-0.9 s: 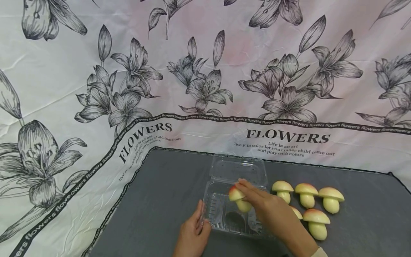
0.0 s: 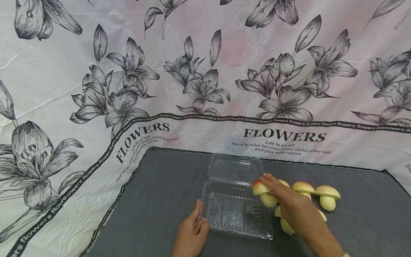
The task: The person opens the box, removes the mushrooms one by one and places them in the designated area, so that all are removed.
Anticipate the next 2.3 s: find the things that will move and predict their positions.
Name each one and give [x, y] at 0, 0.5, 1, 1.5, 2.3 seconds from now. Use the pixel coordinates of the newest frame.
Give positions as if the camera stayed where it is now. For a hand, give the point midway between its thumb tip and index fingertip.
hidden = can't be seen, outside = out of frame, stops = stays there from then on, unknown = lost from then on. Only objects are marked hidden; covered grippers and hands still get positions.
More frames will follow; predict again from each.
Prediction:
yellow mushroom with red-tinted cap: [265, 192] [283, 192] [305, 195] [327, 201] [344, 219]
right hand: [270, 186] [289, 187] [312, 188] [334, 188] [347, 206]

